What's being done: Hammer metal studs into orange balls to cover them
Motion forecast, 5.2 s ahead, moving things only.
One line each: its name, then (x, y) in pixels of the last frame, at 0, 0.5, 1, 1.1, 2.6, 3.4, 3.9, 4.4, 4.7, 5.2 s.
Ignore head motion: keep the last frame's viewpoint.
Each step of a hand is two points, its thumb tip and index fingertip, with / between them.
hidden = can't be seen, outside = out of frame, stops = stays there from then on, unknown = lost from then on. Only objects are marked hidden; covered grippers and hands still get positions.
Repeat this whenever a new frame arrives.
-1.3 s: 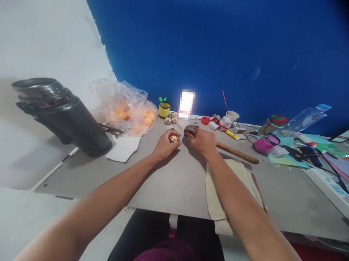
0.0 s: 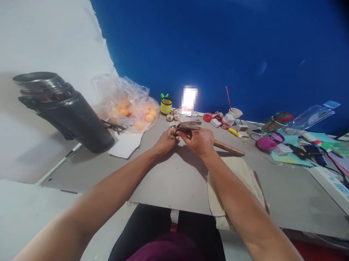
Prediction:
right hand: (181, 131)/(190, 130) (182, 130)/(192, 131) (182, 131)/(190, 130) (182, 131)/(190, 129) (177, 134)/(187, 134) (184, 129)/(193, 130) (188, 128)/(196, 129) (194, 134)/(195, 133) (193, 136)/(194, 134) (192, 132)/(192, 132)

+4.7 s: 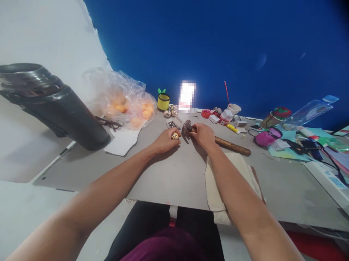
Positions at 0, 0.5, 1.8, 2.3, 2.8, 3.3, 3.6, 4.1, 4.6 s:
partly studded orange ball: (174, 136) (175, 136) (173, 134) (173, 135) (168, 130) hidden hidden hidden (171, 119)
left hand: (180, 143)/(180, 138) (180, 143)/(180, 138) (181, 136)/(178, 140) (177, 137)/(178, 139) (173, 128)/(174, 129) (173, 128)/(173, 130) (172, 130)/(172, 132) (175, 127)/(173, 132) (178, 122)/(179, 124)
right hand: (191, 132)/(192, 131) (190, 128)/(190, 128) (179, 129)/(180, 133) (180, 129)/(181, 133) stops

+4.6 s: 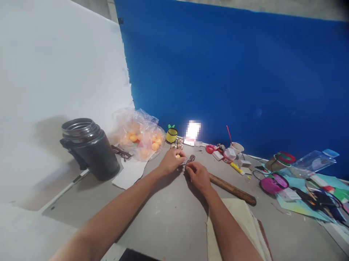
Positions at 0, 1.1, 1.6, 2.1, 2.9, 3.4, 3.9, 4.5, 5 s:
partly studded orange ball: (178, 156) (175, 167) (177, 168) (182, 171) (181, 167) (179, 166) (186, 169) stops
left hand: (184, 159)/(185, 162) (182, 167)/(183, 168) (184, 172)/(185, 172) (187, 176)/(188, 170) (184, 175)/(186, 166) (184, 172)/(185, 164) (189, 176)/(189, 166) (186, 178)/(188, 166) (190, 174)/(188, 167)
right hand: (188, 167)/(186, 169) (185, 166)/(185, 167) (181, 158)/(185, 157) (192, 168)/(194, 168) (188, 175)/(190, 176) (191, 167)/(194, 169) (193, 169)/(194, 169) (190, 171)/(192, 171) (190, 171)/(193, 171)

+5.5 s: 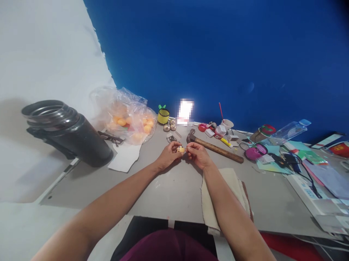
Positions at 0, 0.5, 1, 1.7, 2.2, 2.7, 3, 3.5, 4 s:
left hand: (186, 154)/(182, 147) (186, 156)/(182, 150) (187, 159)/(186, 153) stops
right hand: (186, 148)/(188, 148) (183, 151)/(185, 151) stops

